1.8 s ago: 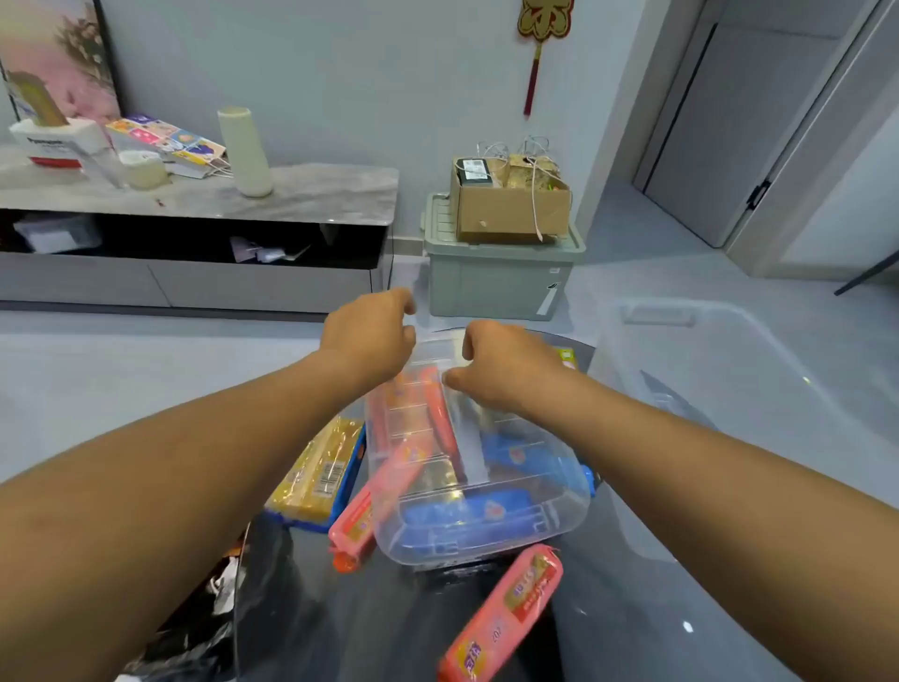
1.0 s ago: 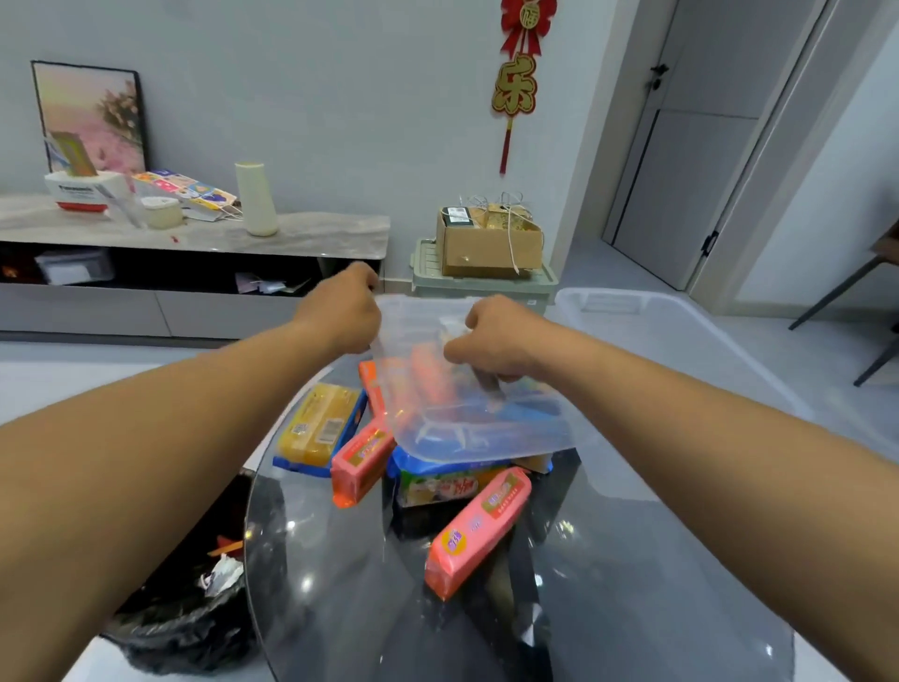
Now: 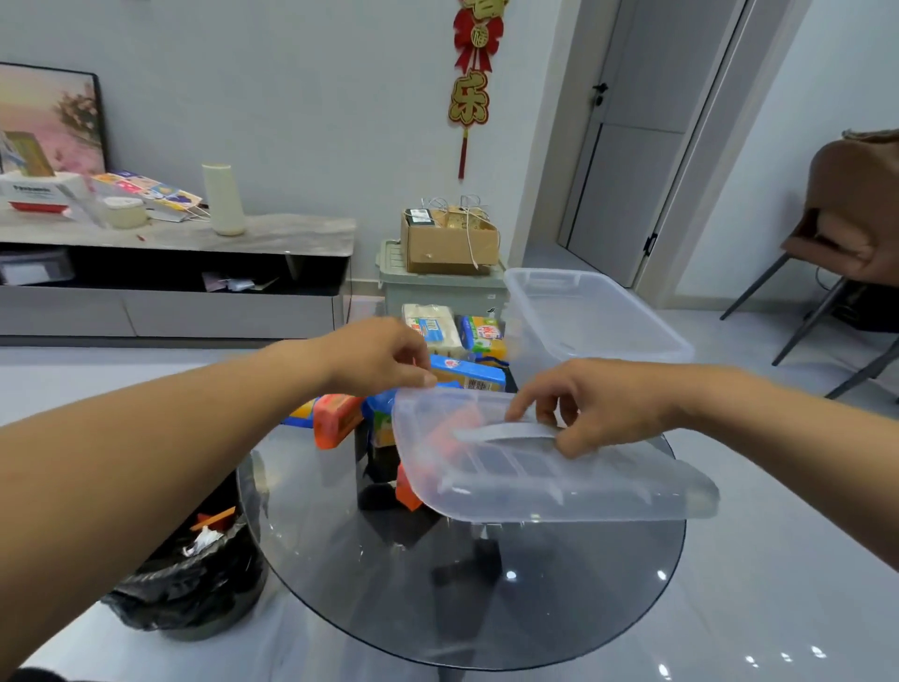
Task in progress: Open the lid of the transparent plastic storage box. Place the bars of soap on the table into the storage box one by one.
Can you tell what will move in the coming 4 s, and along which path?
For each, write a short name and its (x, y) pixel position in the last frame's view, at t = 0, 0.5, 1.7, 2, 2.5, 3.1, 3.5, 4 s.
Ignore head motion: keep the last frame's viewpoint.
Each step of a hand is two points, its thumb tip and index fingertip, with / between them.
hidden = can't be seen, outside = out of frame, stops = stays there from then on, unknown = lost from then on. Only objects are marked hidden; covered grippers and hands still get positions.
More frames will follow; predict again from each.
clear plastic lid with handle: (541, 461) (585, 520) (548, 516) stops
pink-orange wrapped soap bar: (433, 461) (435, 462) (456, 323) (480, 275) (557, 236) (570, 396) (567, 407) (572, 411)
blue and yellow wrapped soap bar: (382, 415) (382, 415) (382, 415) (382, 415) (382, 415) (415, 414) (422, 405) (516, 261)
left hand: (436, 377)/(423, 375) (473, 435)/(464, 417) (445, 319)/(454, 299) (466, 273)/(466, 254) (545, 259)/(534, 246) (424, 413)/(422, 378) (425, 406)/(427, 383) (524, 268)/(525, 221)
right hand: (560, 447)/(510, 425) (614, 502)/(592, 489) (527, 339)/(547, 329) (535, 316)/(541, 338) (556, 238)/(559, 230) (568, 381)/(566, 380) (571, 398)/(569, 392) (540, 269)/(525, 254)

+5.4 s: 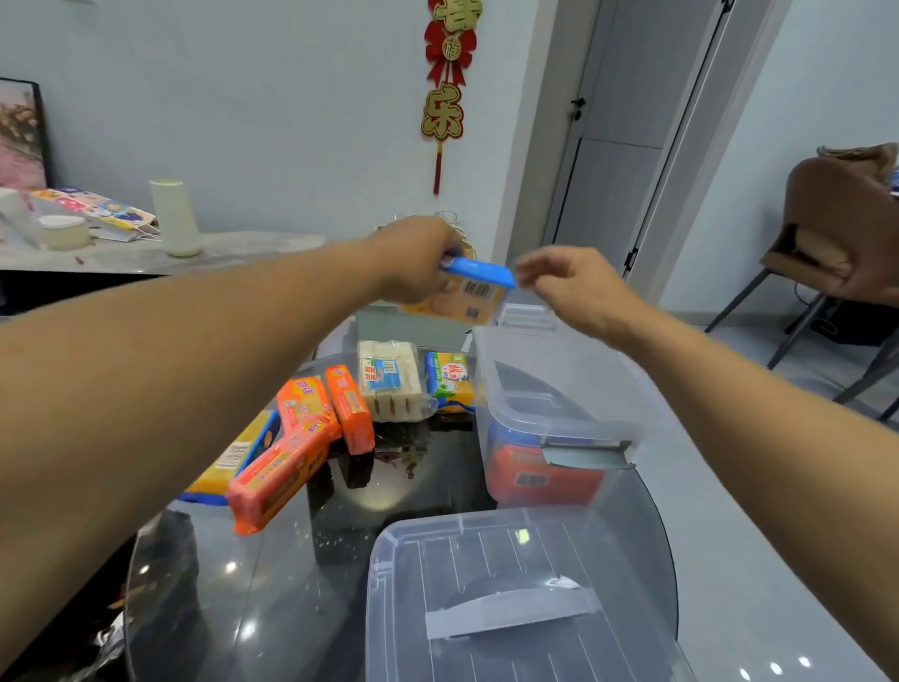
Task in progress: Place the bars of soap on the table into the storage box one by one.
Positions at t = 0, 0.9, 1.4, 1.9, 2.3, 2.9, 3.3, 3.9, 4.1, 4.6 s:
blue and tan wrapped soap bar: (464, 291) (540, 391) (533, 418) (542, 416) stops
pink-orange wrapped soap bar: (279, 478) (279, 478) (280, 476) (282, 468) (421, 315) (540, 363) (529, 392) (533, 403) stops
orange wrapped soap bar: (348, 408) (348, 408) (348, 408) (348, 408) (348, 408) (355, 419) (351, 417) (333, 378) (358, 314) (533, 306)
left hand: (452, 277)/(461, 264) (444, 366)/(499, 343) (355, 429)/(333, 395) (322, 444)/(312, 413) (456, 336)/(453, 261) (394, 409)/(370, 393) (373, 409)/(346, 390) (318, 389)/(318, 389) (349, 312)/(325, 309) (377, 349)/(356, 316)
right hand: (537, 285)/(511, 270) (564, 401)/(540, 380) (537, 423)/(522, 423) (503, 318)/(484, 322) (449, 346)/(434, 283) (559, 380)/(562, 349) (544, 402)/(538, 390) (524, 346)/(504, 344) (460, 308)/(452, 263) (549, 306)/(543, 284)

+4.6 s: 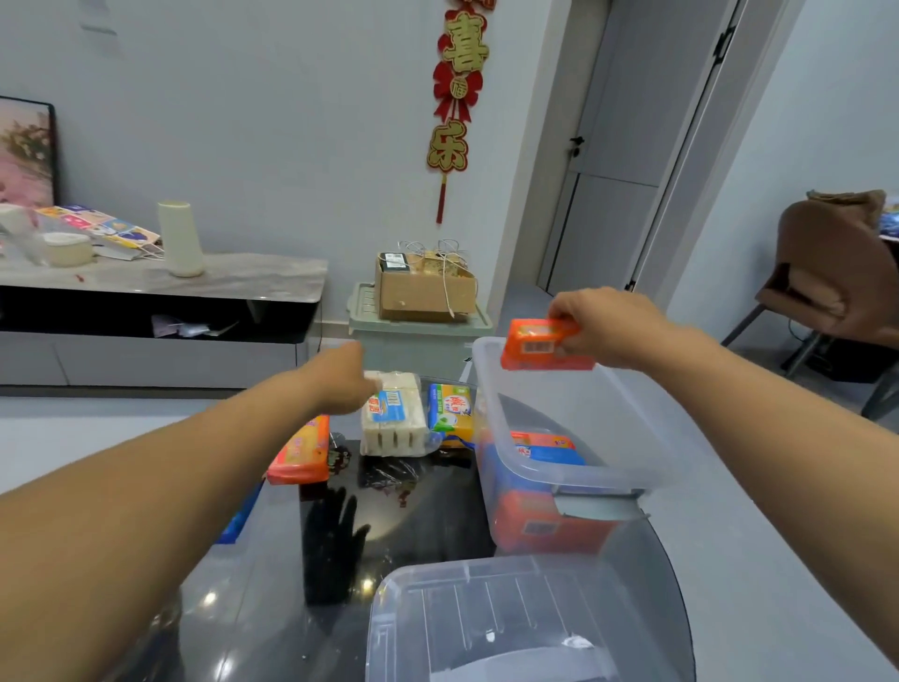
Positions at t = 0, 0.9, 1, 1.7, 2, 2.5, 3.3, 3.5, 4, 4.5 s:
orange wrapped soap bar: (545, 346) (534, 429) stops
orange soap bar with printed label: (301, 451) (310, 429) (309, 402) (532, 319) (529, 398) (522, 411) (531, 415) stops
yellow soap pack with blue edges: (242, 515) (242, 515) (242, 515) (242, 515) (242, 515) (244, 502) (427, 314) (508, 290) (584, 431) (571, 431)
left hand: (383, 383)/(362, 348) (341, 448)/(308, 397) (346, 417)/(303, 376) (458, 342)/(441, 311) (335, 422)/(321, 389) (286, 476)/(262, 444) (431, 277)/(423, 284) (488, 247)/(505, 264) (505, 390)/(490, 354) (503, 391)/(480, 351)
right hand: (559, 344)/(552, 321) (538, 375)/(518, 367) (538, 334)/(517, 332) (523, 325)/(527, 301) (527, 405)/(504, 377) (516, 400)/(494, 395) (455, 268)/(458, 274) (491, 303)/(491, 297) (570, 394)/(576, 391) (579, 424)/(583, 434)

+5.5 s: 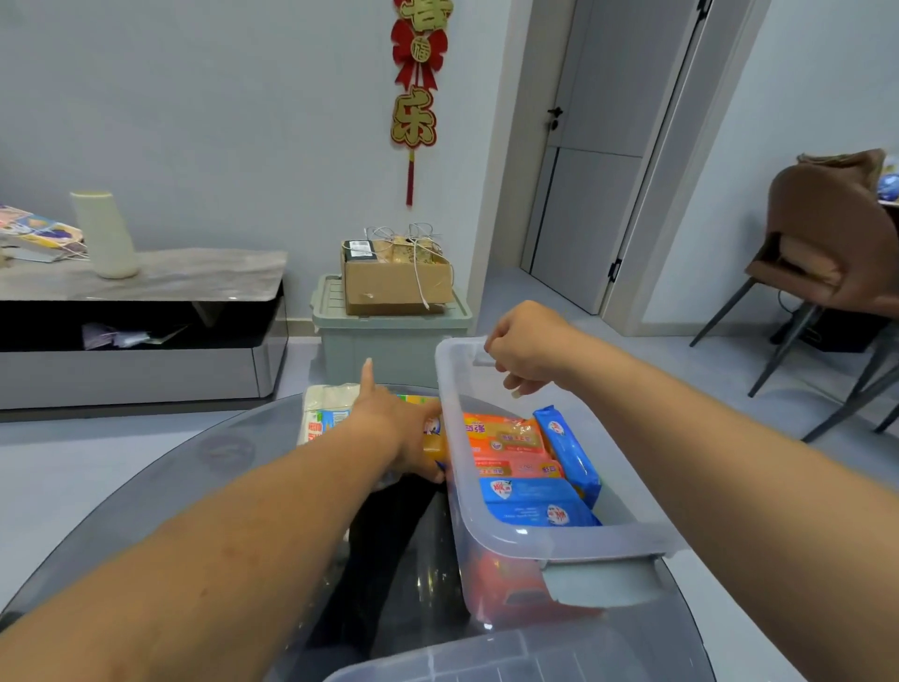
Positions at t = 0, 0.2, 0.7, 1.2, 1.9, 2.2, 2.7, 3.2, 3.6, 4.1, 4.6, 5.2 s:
green, blue and yellow soap pack: (428, 433) (420, 435) (417, 440) (425, 321) (645, 489) (629, 497) (627, 503) (620, 516) (609, 514) stops
white soap multipack: (332, 416) (332, 416) (332, 416) (332, 416) (332, 416) (332, 416) (332, 416) (332, 416) (332, 416) (325, 429) (383, 283) (525, 447)
left hand: (444, 467)/(441, 414) (455, 453)/(448, 409) (448, 439)/(428, 401) (460, 303)/(416, 248) (498, 447)/(528, 435) (480, 454)/(525, 412) (478, 458)/(522, 388) (486, 456)/(523, 378) (469, 400)/(472, 334) (393, 459)/(319, 401) (393, 260)/(412, 291) (482, 439)/(473, 436)
right hand: (496, 347)/(494, 349) (491, 353)/(488, 353) (493, 350)/(486, 349) (459, 296)/(479, 261) (589, 452)/(614, 443) (575, 475)/(596, 451) (574, 472)/(596, 446) (594, 503)/(614, 484) (518, 377)/(529, 381) (441, 347)/(429, 363) (385, 238)/(408, 290) (469, 419)/(509, 393)

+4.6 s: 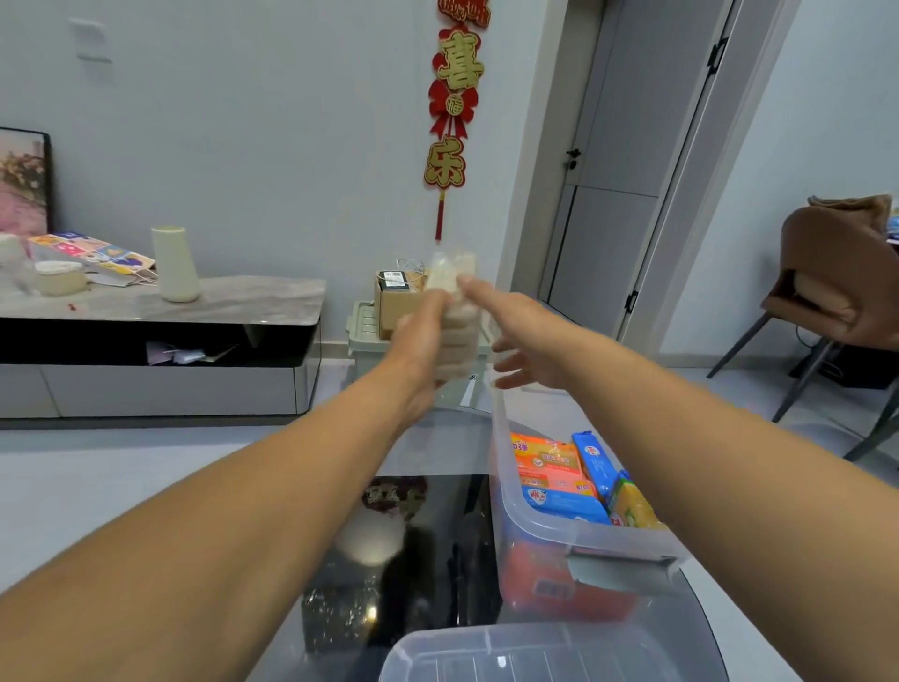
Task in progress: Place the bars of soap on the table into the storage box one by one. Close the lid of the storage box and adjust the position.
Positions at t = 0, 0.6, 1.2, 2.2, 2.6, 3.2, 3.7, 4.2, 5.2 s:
clear plastic lid with handle: (527, 658) (527, 658) (527, 658) (527, 658) (527, 658) (527, 658) outside (529, 482) (463, 435)
transparent plastic storage box: (583, 506) (576, 502) (506, 484) (467, 503) (461, 541) stops
white soap multipack: (455, 318) (563, 455) (503, 450) (456, 490) stops
left hand: (455, 299)/(470, 323) (524, 445)/(514, 444) (458, 412)/(476, 408) (454, 399)/(454, 370) (353, 446)/(361, 406) outside/(382, 655) outside (353, 473)/(344, 478) (359, 428)/(346, 413)
right hand: (453, 283)/(464, 321) (511, 429)/(543, 409) (492, 392)/(532, 412) (487, 403)/(491, 410) (472, 441)/(471, 444) outside/(458, 666) outside (506, 616)/(439, 554) (446, 448)/(408, 434)

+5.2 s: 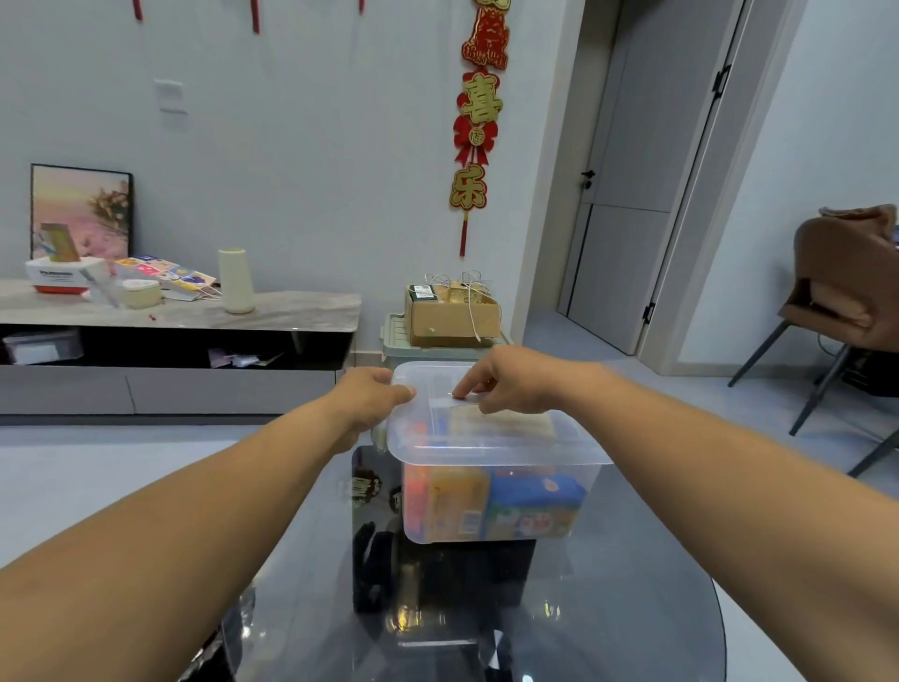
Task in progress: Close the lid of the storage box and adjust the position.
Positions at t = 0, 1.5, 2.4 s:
clear plastic lid with handle: (492, 415) (456, 404) (453, 406)
transparent plastic storage box: (492, 471) (458, 455) (450, 452)
left hand: (416, 388)/(404, 382) (359, 385)/(364, 383) (405, 370)/(380, 357)
right hand: (482, 403)/(453, 394) (535, 395)/(539, 410) (537, 394)/(532, 399)

